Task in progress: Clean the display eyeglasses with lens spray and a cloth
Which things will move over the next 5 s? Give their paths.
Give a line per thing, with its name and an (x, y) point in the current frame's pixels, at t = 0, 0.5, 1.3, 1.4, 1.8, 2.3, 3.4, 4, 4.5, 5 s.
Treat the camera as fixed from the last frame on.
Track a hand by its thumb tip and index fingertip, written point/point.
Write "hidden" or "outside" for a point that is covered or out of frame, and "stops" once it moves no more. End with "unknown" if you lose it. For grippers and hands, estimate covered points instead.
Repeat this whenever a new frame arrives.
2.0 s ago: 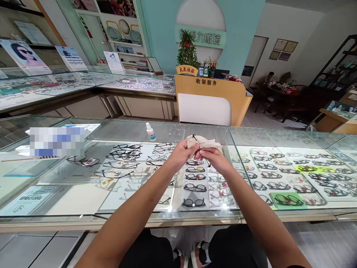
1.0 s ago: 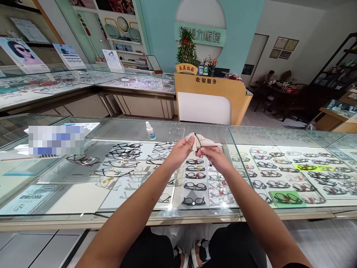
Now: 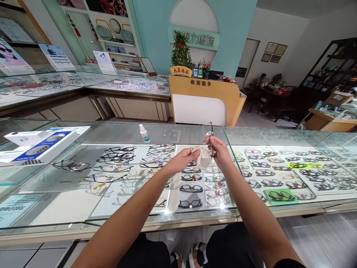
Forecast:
half-rim eyeglasses: (210, 139) (203, 142) (201, 141) stops
left hand: (202, 152)/(198, 159) (205, 155)/(205, 149) (201, 149)/(201, 146) stops
right hand: (210, 138)/(206, 141) (203, 141)/(198, 144) (200, 144)/(201, 146) stops

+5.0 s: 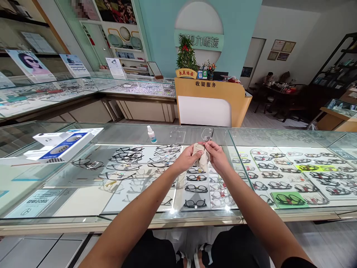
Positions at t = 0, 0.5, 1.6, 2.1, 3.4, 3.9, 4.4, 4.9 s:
beige cleaning cloth: (201, 156) (201, 156) (199, 158) (198, 158) (217, 180) (217, 188) (212, 186) (212, 186)
half-rim eyeglasses: (204, 142) (204, 143) (204, 143) (204, 143) (216, 133) (215, 133) (204, 144) (203, 124)
left hand: (204, 151)/(206, 145) (205, 152)/(207, 145) (201, 145)/(205, 145) (201, 145)/(205, 145) (221, 182)/(221, 185) (221, 191)/(225, 190) (206, 153)/(200, 138) (197, 133)/(188, 119)
right hand: (206, 144)/(205, 146) (206, 145)/(205, 146) (204, 146)/(204, 148) (203, 147)/(204, 148) (222, 135)/(220, 139) (221, 137)/(219, 140) (212, 145)/(210, 151) (224, 114)/(219, 113)

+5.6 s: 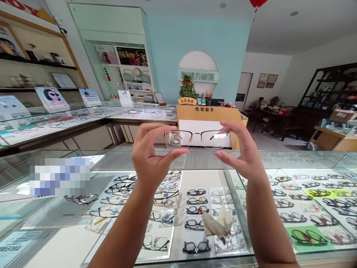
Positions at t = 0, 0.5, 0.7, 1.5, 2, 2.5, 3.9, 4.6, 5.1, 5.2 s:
half-rim eyeglasses: (197, 138) (195, 135) (195, 135) (199, 134) (199, 134) (199, 133) (199, 134) (197, 131) stops
left hand: (189, 147)/(176, 129) (187, 146)/(163, 120) (186, 142)/(167, 123) (192, 145)/(173, 129) (191, 143)/(174, 130) (189, 140)/(176, 128) (190, 141)/(175, 129) (188, 139)/(174, 122) stops
right hand: (215, 151)/(221, 124) (213, 146)/(218, 125) (212, 145)/(218, 124) (216, 141)/(219, 125) (217, 141)/(218, 126) (217, 141)/(220, 125) (219, 140)/(217, 127) (216, 139)/(220, 123) (213, 141)/(219, 127) (213, 141)/(218, 126)

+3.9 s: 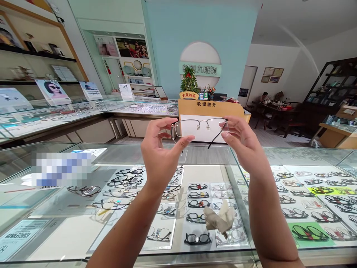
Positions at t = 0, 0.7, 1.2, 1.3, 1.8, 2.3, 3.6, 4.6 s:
half-rim eyeglasses: (203, 127) (200, 122) (200, 124) (201, 124) (197, 129) (205, 140) (148, 225) (161, 214)
left hand: (193, 135)/(177, 121) (191, 132)/(176, 114) (193, 133)/(176, 114) (193, 133)/(176, 114) (198, 135)/(181, 118) (200, 144)/(201, 130) (162, 197)/(162, 196) (160, 203)/(161, 203)
right hand: (224, 134)/(222, 120) (221, 133)/(226, 115) (218, 134)/(224, 119) (218, 134)/(224, 119) (214, 137)/(216, 120) (207, 145)/(206, 145) (166, 204)/(166, 206) (207, 170)/(206, 169)

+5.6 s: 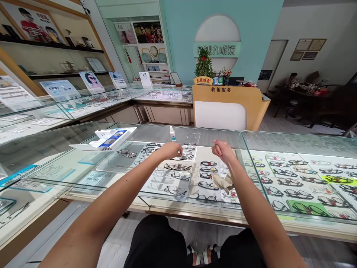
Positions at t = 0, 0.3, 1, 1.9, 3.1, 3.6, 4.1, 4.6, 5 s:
black thin-framed eyeglasses: (181, 156) (184, 149) (204, 136) (205, 136) (207, 137) (203, 127) (217, 135) (220, 135) (224, 131)
left hand: (180, 155)/(180, 157) (188, 148)/(185, 150) (204, 137)/(203, 138) (204, 138)/(203, 139) (203, 138)/(202, 140) (195, 132)/(194, 134) (206, 142)/(205, 142) (191, 131)/(192, 130) (177, 132)/(171, 128)
right hand: (213, 140)/(221, 154) (215, 146)/(222, 150) (213, 137)/(220, 148) (208, 140)/(208, 142) (211, 140)/(209, 137) (214, 140)/(212, 140) (203, 146)/(201, 141) (208, 142)/(205, 143) (211, 139)/(208, 142)

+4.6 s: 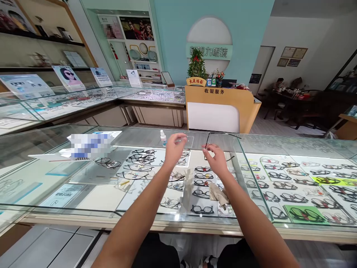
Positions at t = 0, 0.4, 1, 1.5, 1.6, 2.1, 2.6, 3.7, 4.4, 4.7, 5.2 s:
beige cleaning cloth: (219, 195) (219, 195) (219, 195) (219, 195) (219, 195) (219, 195) (219, 195) (219, 195) (219, 195) (229, 193) (227, 190)
black thin-framed eyeglasses: (219, 141) (222, 138) (226, 133) (211, 143) (210, 144) (204, 149) (214, 144) (214, 145) (221, 142) (226, 140) (227, 140)
small white lens spray bottle: (163, 138) (164, 138) (183, 129) (188, 147) (189, 147) (193, 151) (199, 152) (160, 141) (164, 143) stops
left hand: (186, 137)/(186, 136) (169, 137)/(163, 133) (187, 128)/(185, 125) (183, 135)/(192, 150) (183, 136)/(193, 150) (194, 143)/(196, 153) (204, 151)/(197, 159) (162, 146)/(159, 142) (170, 140)/(163, 130) (228, 198)/(226, 194) (217, 194)/(219, 196)
right hand: (204, 149)/(202, 150) (208, 146)/(204, 148) (214, 142)/(209, 146) (208, 148)/(204, 152) (207, 149)/(202, 154) (200, 155)/(197, 160) (212, 146)/(208, 149) (213, 146)/(210, 150) (218, 143)/(216, 145) (224, 140)/(221, 142) (224, 140)/(221, 142)

